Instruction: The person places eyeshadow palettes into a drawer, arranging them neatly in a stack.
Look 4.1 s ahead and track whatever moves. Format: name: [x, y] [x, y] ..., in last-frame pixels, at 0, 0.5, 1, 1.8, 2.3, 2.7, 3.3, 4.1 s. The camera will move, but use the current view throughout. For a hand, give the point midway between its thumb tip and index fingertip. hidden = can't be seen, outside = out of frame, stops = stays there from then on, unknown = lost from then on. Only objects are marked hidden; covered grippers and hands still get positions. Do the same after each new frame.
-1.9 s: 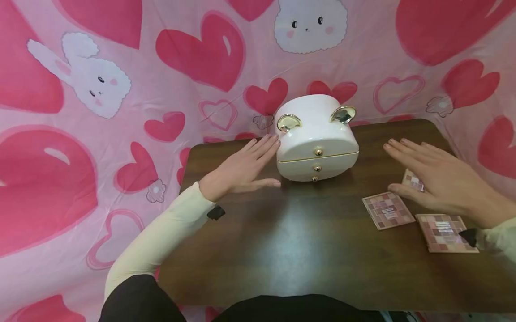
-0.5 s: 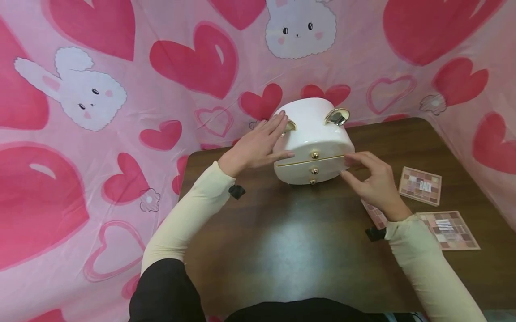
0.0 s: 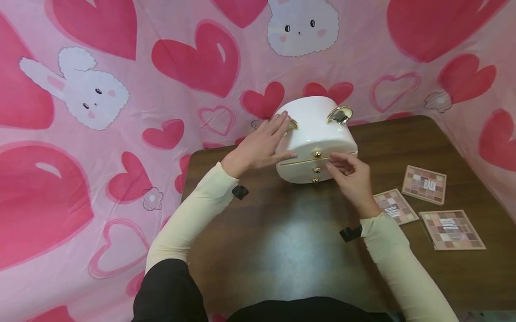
white drawer with gold knob: [317, 153] [317, 153] [317, 153] [318, 158] [319, 162] [322, 167] [325, 170] [325, 172]
right hand: [330, 162] [322, 153] [321, 152] [322, 160] [324, 170] [328, 180] [332, 189] [332, 193]

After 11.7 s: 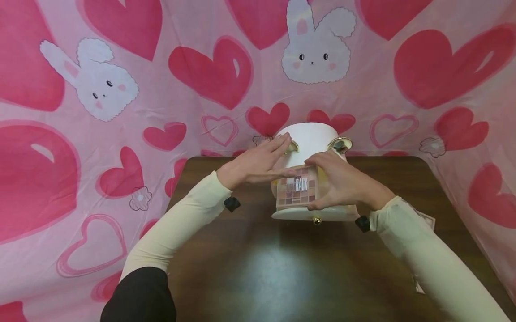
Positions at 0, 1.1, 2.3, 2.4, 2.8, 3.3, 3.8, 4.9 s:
right hand: [307, 185] [300, 188] [316, 185] [323, 187] [360, 203] [413, 228] [445, 257] [442, 294]

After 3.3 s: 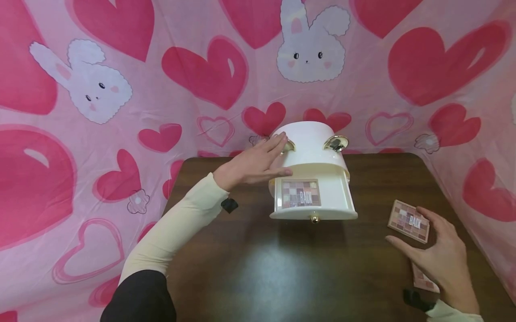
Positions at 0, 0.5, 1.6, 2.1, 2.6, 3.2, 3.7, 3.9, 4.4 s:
pink eyeshadow palette: [426, 277] [426, 277] [436, 272] [436, 272] [436, 264] [427, 237] [397, 210] [387, 204] [355, 186]
right hand: [409, 224] [441, 252] [439, 289] [444, 288] [450, 277] [440, 252] [415, 223] [406, 214] [371, 192]

